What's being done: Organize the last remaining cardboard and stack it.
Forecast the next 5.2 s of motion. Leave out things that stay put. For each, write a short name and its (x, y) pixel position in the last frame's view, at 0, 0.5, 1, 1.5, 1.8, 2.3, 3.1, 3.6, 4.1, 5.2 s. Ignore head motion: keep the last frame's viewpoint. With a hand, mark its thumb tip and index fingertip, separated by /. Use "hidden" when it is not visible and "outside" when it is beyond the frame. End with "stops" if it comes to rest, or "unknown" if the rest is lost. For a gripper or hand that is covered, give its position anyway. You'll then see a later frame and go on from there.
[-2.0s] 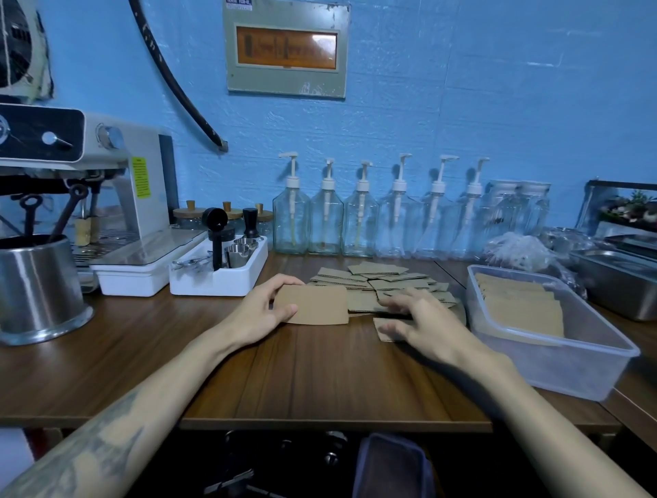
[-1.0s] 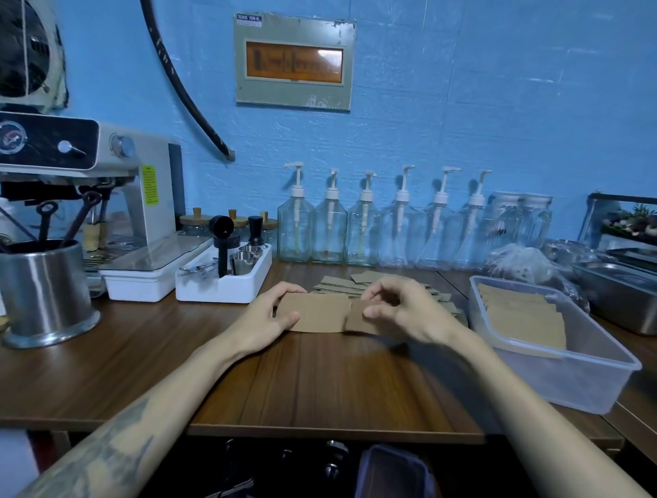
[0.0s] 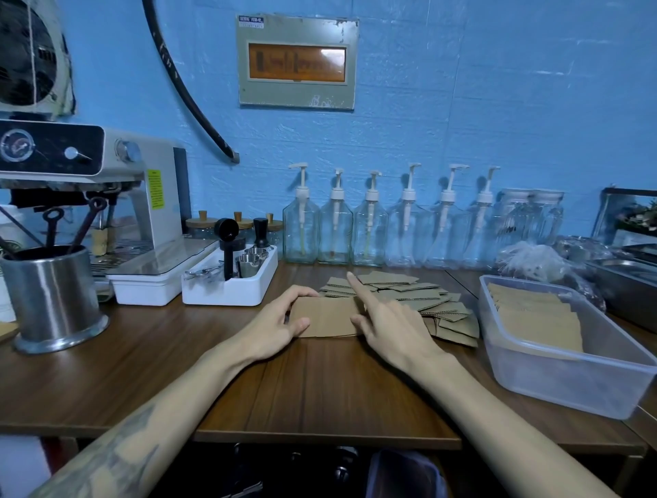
stack of cardboard sleeves: (324, 316) (323, 316) (314, 299) stops
brown cardboard sleeve: hidden hidden (372, 312) (369, 315) (371, 320) (366, 321) (360, 292) (321, 305) hidden hidden
left hand: (309, 317)/(319, 296) (310, 313)/(313, 303) (298, 296)/(299, 286) (297, 298)/(302, 284) (297, 302)/(302, 287) (296, 305)/(300, 289) (314, 324)/(308, 289) (310, 311)/(308, 290) (309, 307)/(315, 281) (298, 304)/(305, 287)
right hand: (351, 312)/(351, 268) (346, 313)/(341, 287) (369, 289)/(370, 281) (358, 325)/(365, 297) (370, 337)/(367, 299) (354, 339)/(357, 304) (366, 278)/(370, 257) (341, 301)/(349, 291) (341, 300)/(331, 272) (359, 294)/(362, 283)

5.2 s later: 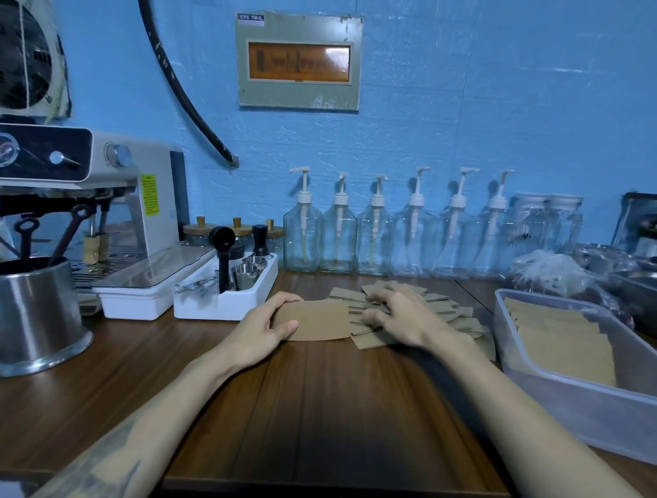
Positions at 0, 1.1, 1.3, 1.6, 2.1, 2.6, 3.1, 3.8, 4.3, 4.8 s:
stack of cardboard sleeves: (314, 320) (304, 316) (304, 316) (302, 315) (303, 314) (301, 317) (302, 314) (304, 315) (304, 316) (298, 317)
brown cardboard sleeve: (354, 296) (352, 298) (364, 296) (355, 285) (305, 314) hidden hidden hidden hidden hidden
brown cardboard sleeve: hidden hidden hidden hidden hidden hidden (348, 305) (354, 300) (343, 269) (326, 295)
left hand: (297, 320)/(304, 302) (288, 317)/(295, 298) stops
right hand: (363, 309)/(366, 296) (345, 311)/(348, 283) (362, 290)/(363, 265) (367, 285)/(365, 251) (325, 313)/(330, 304) (319, 313)/(315, 284) (352, 301)/(357, 295) (356, 302)/(356, 292) (346, 285)/(365, 231) (341, 293)/(331, 260)

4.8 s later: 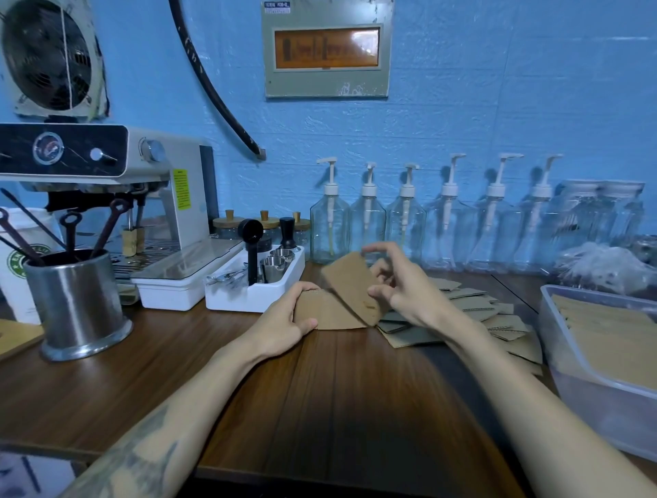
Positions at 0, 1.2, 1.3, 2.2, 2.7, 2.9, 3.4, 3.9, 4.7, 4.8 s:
brown cardboard sleeve: (355, 289) (330, 312) hidden hidden hidden hidden hidden hidden hidden hidden
brown cardboard sleeve: (398, 304) (398, 304) (398, 304) (385, 302) (365, 270) (337, 302) (329, 310) hidden hidden hidden
brown cardboard sleeve: hidden hidden hidden (399, 314) (399, 314) (399, 314) (399, 314) (399, 314) (381, 311) (381, 307)
left hand: (317, 319)/(321, 290) (319, 312)/(324, 293) (319, 312)/(324, 293) (316, 311)/(318, 292) (319, 317)/(319, 292) (332, 317)/(318, 289) (317, 307)/(315, 292) (321, 309)/(323, 289) (313, 307)/(314, 288) (313, 307)/(314, 287)
right hand: (372, 287)/(361, 252) (343, 309)/(331, 284) (344, 308)/(332, 284) (383, 312)/(389, 282) (384, 268)/(379, 255) (352, 291)/(347, 280) (342, 314)/(346, 266) (337, 314)/(337, 276) (374, 313)/(392, 311) (376, 313)/(390, 306)

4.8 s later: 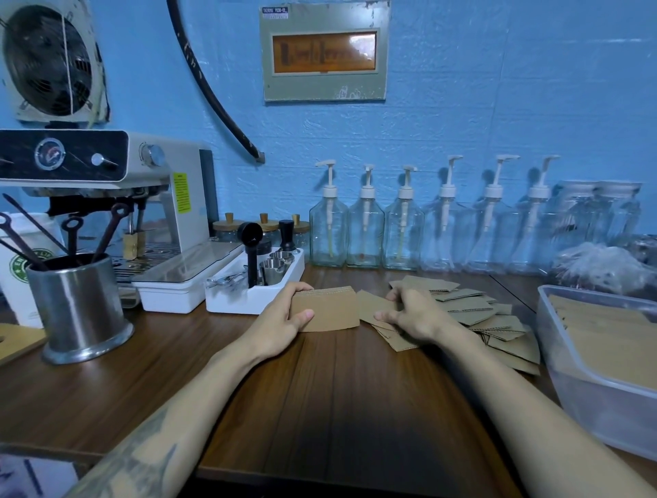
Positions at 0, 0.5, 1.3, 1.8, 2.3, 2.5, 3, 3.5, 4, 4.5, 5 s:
brown cardboard sleeve: (378, 308) (363, 277) (324, 311) hidden hidden hidden hidden hidden hidden hidden hidden
brown cardboard sleeve: (425, 283) (425, 283) (425, 283) (425, 283) (425, 283) (425, 283) (405, 280) (384, 282) (382, 271) (344, 291) (330, 303)
left hand: (312, 309)/(313, 289) (314, 317)/(313, 292) (318, 313)/(316, 293) (317, 313)/(311, 286) (319, 313)/(314, 296) (320, 311)/(313, 294) (323, 308)/(316, 292) (324, 309)/(317, 291) (322, 316)/(323, 284) (334, 323)/(324, 285) (328, 318)/(326, 274)
right hand: (375, 315)/(389, 308) (379, 270)/(375, 258) (345, 306)/(346, 266) (340, 314)/(337, 286) (346, 303)/(353, 278) (385, 282)/(385, 277) (413, 290)/(400, 278) (383, 296)/(383, 276) (393, 260)/(400, 224) (361, 291)/(365, 282) (349, 307)/(349, 260)

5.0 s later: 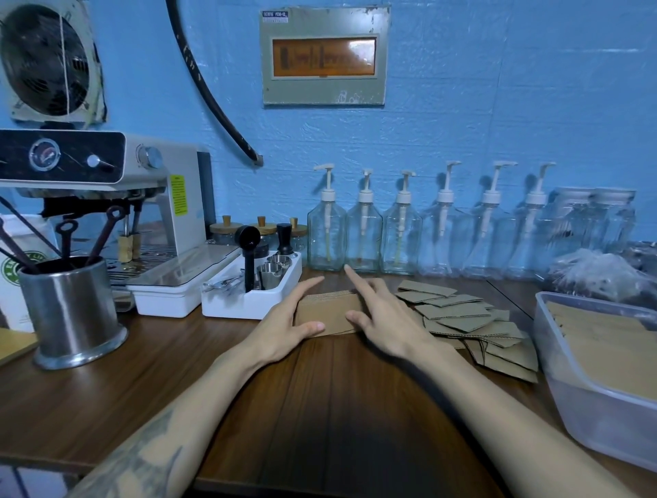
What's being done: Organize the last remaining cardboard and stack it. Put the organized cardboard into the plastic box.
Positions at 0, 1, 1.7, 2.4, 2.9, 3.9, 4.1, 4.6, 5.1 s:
stack of cardboard sleeves: (328, 313) (335, 309) (334, 309) (326, 313) (332, 311) (327, 316) (334, 311) (569, 287) (646, 369)
brown cardboard sleeve: (427, 289) (417, 293) (388, 294) (362, 282) (334, 311) hidden hidden hidden hidden
left hand: (325, 323)/(324, 279) (323, 317)/(322, 285) (323, 317)/(322, 287) (323, 323)/(324, 287) (329, 322)/(326, 287) (323, 323)/(320, 288) (331, 319)/(325, 280) (548, 290)/(530, 238) (608, 365)/(559, 309)
right hand: (347, 312)/(348, 265) (403, 286)/(412, 283) (388, 304)/(396, 288) (370, 299)/(390, 246) (346, 316)/(372, 314) (335, 315)/(335, 289) (344, 313)/(344, 287) (571, 287)/(570, 263) (650, 385)/(648, 356)

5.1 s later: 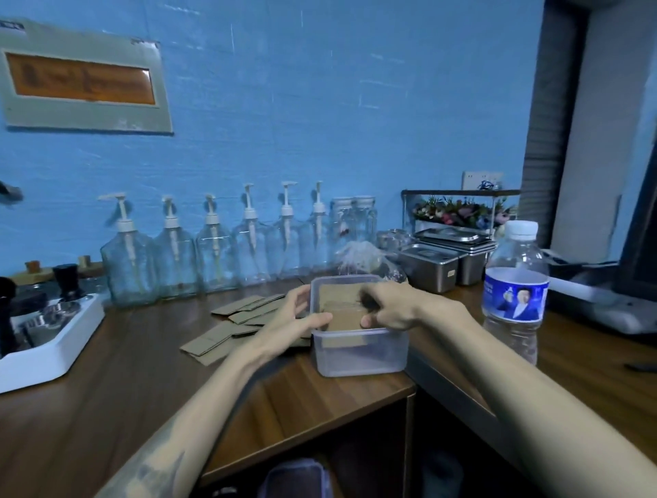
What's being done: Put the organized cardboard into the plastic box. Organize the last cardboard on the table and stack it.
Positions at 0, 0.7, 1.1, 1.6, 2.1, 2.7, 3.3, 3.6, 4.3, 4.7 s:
brown cardboard sleeve: hidden hidden hidden (233, 305) (233, 305) (238, 304) (177, 296) (177, 308) (172, 328) (172, 328)
left hand: (334, 317)/(314, 288) (321, 300)/(317, 289) (287, 292)/(291, 286) (221, 314)/(221, 300) (219, 314)/(212, 302) (235, 307)/(230, 301) (179, 295)/(187, 300) (157, 315)/(159, 321) (157, 331)/(153, 327) (155, 330)/(149, 323)
right hand: (360, 322)/(361, 305) (353, 326)/(352, 301) (343, 318)/(342, 289) (260, 293)/(265, 271) (237, 316)/(253, 305) (240, 315)/(253, 302) (239, 315)/(254, 303) (240, 320)/(254, 310) (237, 308)/(254, 293) (230, 306)/(248, 308)

